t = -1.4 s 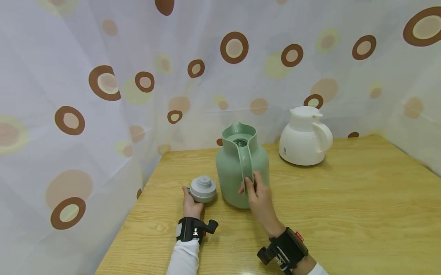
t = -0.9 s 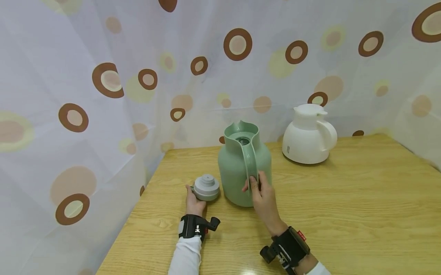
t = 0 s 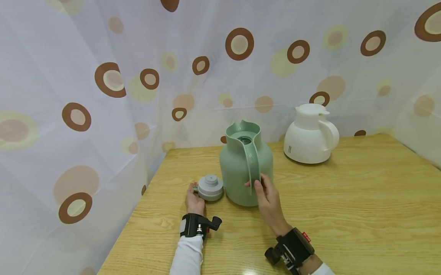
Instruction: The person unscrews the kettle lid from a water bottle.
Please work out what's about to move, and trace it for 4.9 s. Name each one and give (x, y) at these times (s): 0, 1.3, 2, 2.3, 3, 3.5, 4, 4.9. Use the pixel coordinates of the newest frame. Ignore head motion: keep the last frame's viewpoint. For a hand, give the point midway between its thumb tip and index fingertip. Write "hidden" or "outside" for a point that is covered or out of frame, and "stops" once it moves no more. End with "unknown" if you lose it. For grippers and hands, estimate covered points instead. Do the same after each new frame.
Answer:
white kettle: (309, 140) (309, 140) (308, 142) (307, 143) (309, 143) (309, 145) (310, 146) (308, 154)
white kettle lid: (311, 109) (311, 109) (311, 111) (312, 112) (312, 112) (314, 114) (314, 115) (312, 121)
left hand: (198, 183) (195, 167) (303, 171) (328, 162) (328, 146) (325, 148) (322, 148) (321, 157)

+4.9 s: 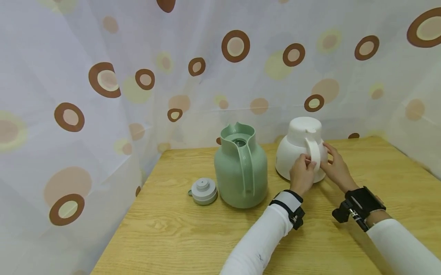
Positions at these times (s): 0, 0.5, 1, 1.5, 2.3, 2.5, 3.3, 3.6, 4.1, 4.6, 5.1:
white kettle: (301, 157) (300, 159) (299, 163) (299, 167) (298, 173) (297, 175) (297, 179) stops
white kettle lid: (305, 124) (304, 127) (303, 130) (302, 134) (302, 139) (302, 140) stops
left hand: (315, 159) (315, 164) (316, 169) (318, 174) (320, 182) (320, 184) (321, 188) stops
right hand: (322, 149) (322, 153) (322, 156) (322, 161) (323, 168) (323, 169) (323, 173) (324, 157) (290, 143) (288, 145) (289, 146)

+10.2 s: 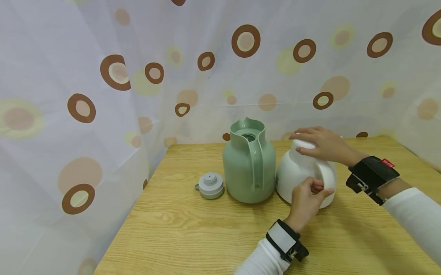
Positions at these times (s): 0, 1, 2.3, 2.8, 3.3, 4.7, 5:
right hand: (296, 144) (303, 141) (309, 145) (305, 145) stops

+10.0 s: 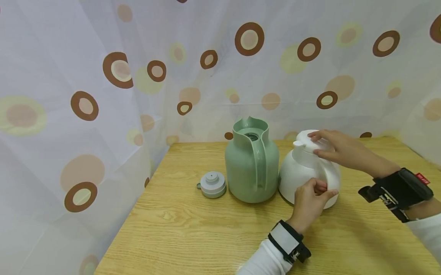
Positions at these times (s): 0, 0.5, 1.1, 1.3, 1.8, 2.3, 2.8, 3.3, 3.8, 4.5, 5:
right hand: (313, 146) (309, 146) (312, 147) (310, 148) (308, 147) (316, 147) (323, 143) (320, 143) (302, 143) (305, 144) (309, 138)

